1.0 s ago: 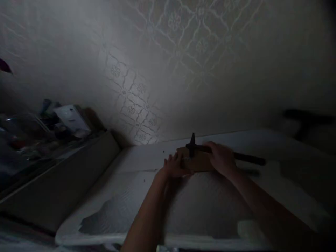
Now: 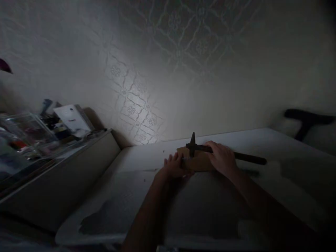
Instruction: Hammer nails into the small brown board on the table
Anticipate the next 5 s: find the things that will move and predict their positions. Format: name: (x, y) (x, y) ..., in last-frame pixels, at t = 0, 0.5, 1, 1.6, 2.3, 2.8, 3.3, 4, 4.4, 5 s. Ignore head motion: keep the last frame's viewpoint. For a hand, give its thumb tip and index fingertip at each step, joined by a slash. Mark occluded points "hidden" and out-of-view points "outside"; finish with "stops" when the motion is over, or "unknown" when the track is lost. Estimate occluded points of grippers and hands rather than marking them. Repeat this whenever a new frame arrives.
dark long-handled hammer: (224, 153) (224, 153) (223, 153) (223, 153) (224, 153) (224, 153) (224, 153) (224, 154) (230, 159) (233, 161)
right hand: (210, 152)/(205, 147) (210, 152)/(205, 148) (210, 152)/(204, 148) (210, 152)/(205, 148) (210, 152)/(205, 148) (210, 152)/(205, 148) (210, 152)/(205, 148) (209, 152)/(204, 148) (211, 151)/(212, 149) (214, 153)/(216, 154)

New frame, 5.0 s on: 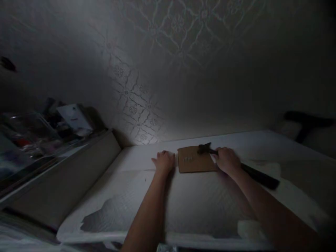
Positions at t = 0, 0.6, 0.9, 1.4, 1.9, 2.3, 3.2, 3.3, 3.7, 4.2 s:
left hand: (174, 155)/(170, 155) (165, 156)/(167, 156) (165, 156)/(166, 154) (182, 152)/(183, 151) (195, 157)/(194, 156) (191, 156)/(194, 154) (192, 157)/(195, 157) stops
right hand: (214, 154)/(216, 155) (214, 152)/(214, 150) (207, 151)/(205, 148) (200, 153)/(197, 152) (196, 155)/(194, 157) (200, 153)/(198, 155) (199, 155)/(198, 157) stops

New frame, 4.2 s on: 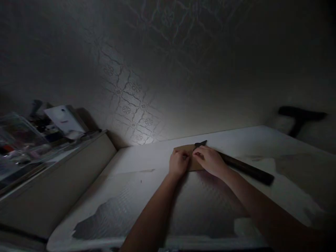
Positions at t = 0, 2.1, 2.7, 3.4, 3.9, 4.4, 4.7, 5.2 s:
dark long-handled hammer: (230, 160) (223, 152) stops
right hand: (195, 155)/(193, 157) (207, 149)/(205, 145) (206, 150)/(201, 146) stops

